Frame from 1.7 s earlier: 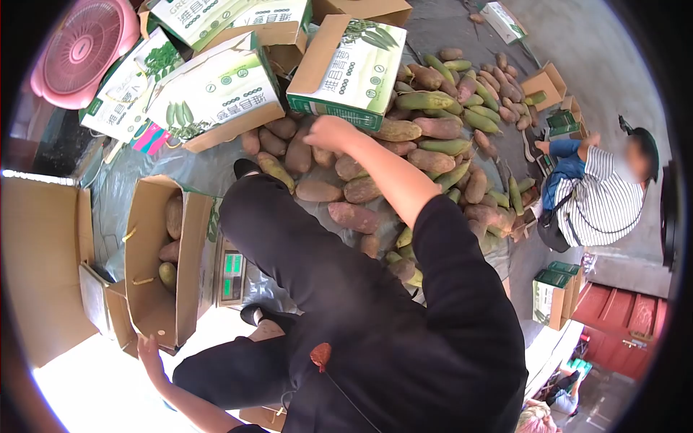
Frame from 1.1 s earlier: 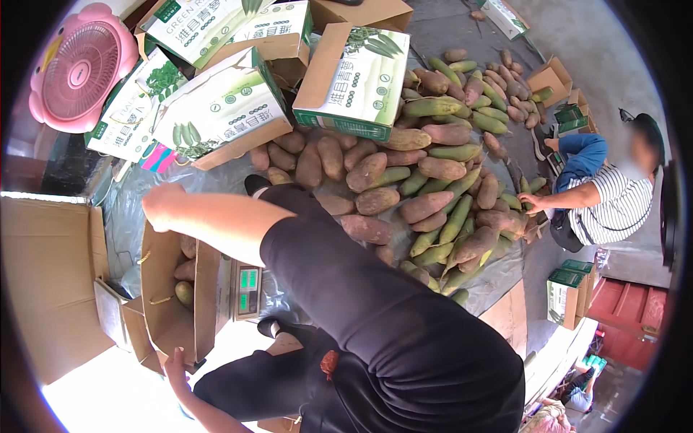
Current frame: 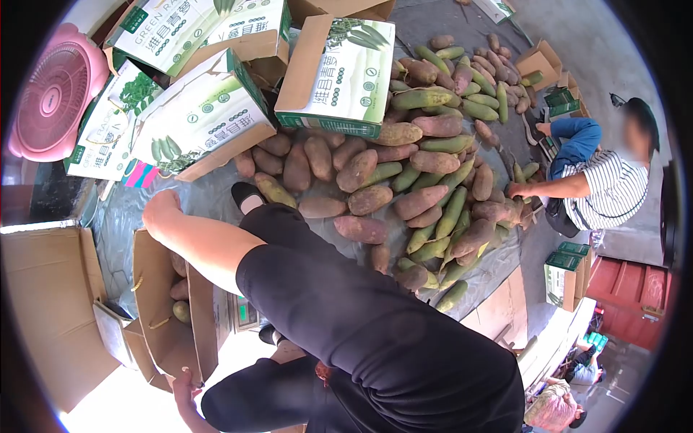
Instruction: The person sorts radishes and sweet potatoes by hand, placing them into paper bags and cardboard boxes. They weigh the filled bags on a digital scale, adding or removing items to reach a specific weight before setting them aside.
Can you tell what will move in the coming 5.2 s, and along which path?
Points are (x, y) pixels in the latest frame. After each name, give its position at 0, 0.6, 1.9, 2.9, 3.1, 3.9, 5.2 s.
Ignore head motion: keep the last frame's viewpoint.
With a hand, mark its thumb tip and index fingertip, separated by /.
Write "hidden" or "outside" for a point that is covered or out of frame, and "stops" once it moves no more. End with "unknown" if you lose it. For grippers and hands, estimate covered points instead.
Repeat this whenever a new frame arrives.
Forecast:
open carton with yellow handles, holding sweet potatoes and a radish: (180, 306) (176, 307) (241, 414) (236, 431) (236, 431) (235, 417) hidden
open carton with yellow handles, holding a large green radish: hidden (314, 426) (314, 426) (352, 417) (360, 417) (354, 421) hidden
left hand: (184, 368)/(191, 371) (192, 370)/(195, 370) outside (377, 421)/(376, 417) (386, 420)/(385, 416) (266, 415)/(262, 409) (214, 426)/(209, 419)
right hand: (166, 230)/(162, 223) (161, 231)/(165, 227) (198, 384)/(202, 376) (197, 329)/(201, 323) (186, 333)/(190, 327) (272, 160)/(275, 155) (346, 204)/(347, 201)

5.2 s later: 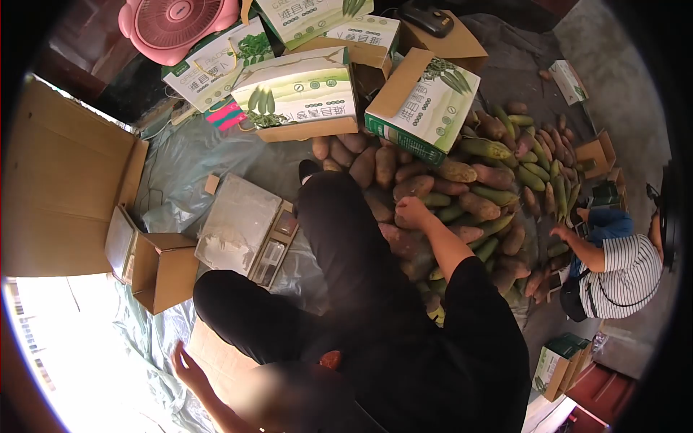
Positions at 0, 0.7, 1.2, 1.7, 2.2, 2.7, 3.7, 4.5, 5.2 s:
green and white radish carton with yellow handles: (423, 105) (426, 99) (445, 100) (463, 104) (433, 138) (434, 149) (197, 167) (223, 226) (225, 221)
left hand: (182, 350)/(181, 343) (225, 246)/(228, 238) (229, 244)/(233, 237) (230, 244)/(233, 238) (232, 250)/(234, 243) (231, 250)/(231, 243) (202, 250)/(179, 228) (211, 262)/(207, 255) (212, 264)/(204, 253)
right hand: (396, 210)/(397, 208) (367, 115)/(366, 112) (396, 117)/(397, 117) (458, 105)/(464, 99) (391, 195)/(396, 181) (461, 169)/(453, 164) (222, 211)/(217, 212) (419, 226)/(419, 219) (468, 236)/(486, 238)

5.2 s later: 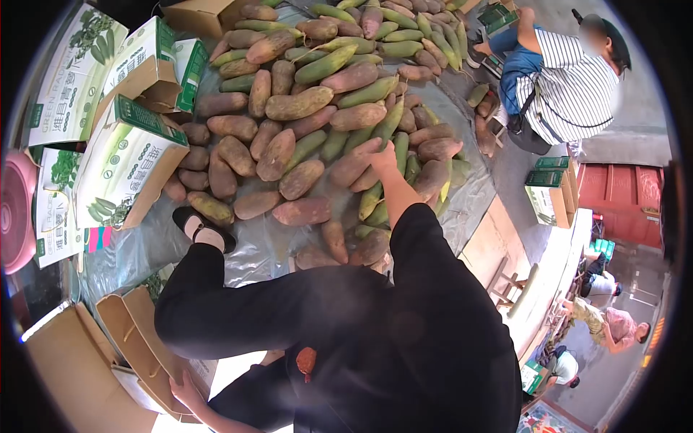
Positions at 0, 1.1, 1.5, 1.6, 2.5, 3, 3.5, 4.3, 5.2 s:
green and white radish carton with yellow handles: (152, 346) (158, 351) (159, 352) (159, 351) (156, 362) (156, 348) (161, 356) (159, 347) (158, 341)
tapered reddish sweet potato: (355, 162) (333, 181) (364, 149) (361, 143) (93, 398) hidden hidden hidden hidden
thick brown sweet potato: (358, 117) (358, 117) (358, 117) (358, 117) (358, 117) (358, 117) (358, 117) (356, 116) (348, 144)
right hand: (366, 155)/(389, 142) (330, 176)/(338, 153) (363, 139)/(378, 121) (359, 134)/(376, 114) (118, 376)/(111, 374) (169, 345)/(166, 335) (116, 345)/(111, 343) (370, 120)/(376, 114) (341, 150)/(358, 146)

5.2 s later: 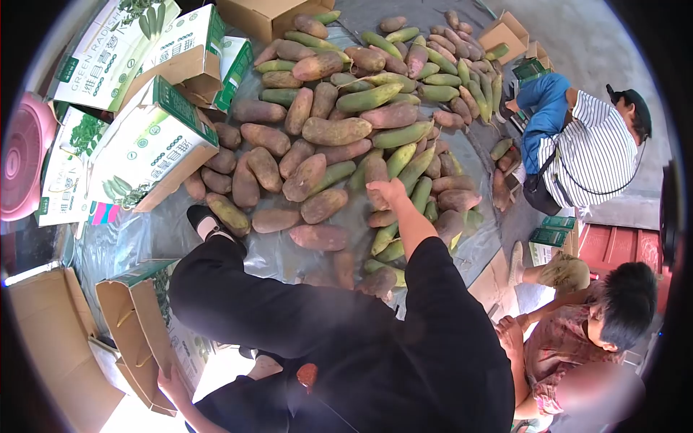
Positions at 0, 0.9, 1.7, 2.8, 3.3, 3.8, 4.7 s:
green and white radish carton with yellow handles: (152, 333) (155, 341) (143, 348) (152, 358) (154, 340) (153, 338) (148, 346)
thick brown sweet potato: (377, 181) (421, 177) (95, 287) hidden hidden hidden hidden
short oval brown sweet potato: (324, 205) (324, 205) (324, 205) (324, 205) (324, 205) (314, 211) (254, 173)
right hand: (370, 186)/(385, 184) (409, 174)/(410, 178) (128, 292)/(106, 256) (125, 368)/(112, 360) (282, 175)/(277, 166) (308, 212)/(304, 206) (255, 200)/(245, 167)

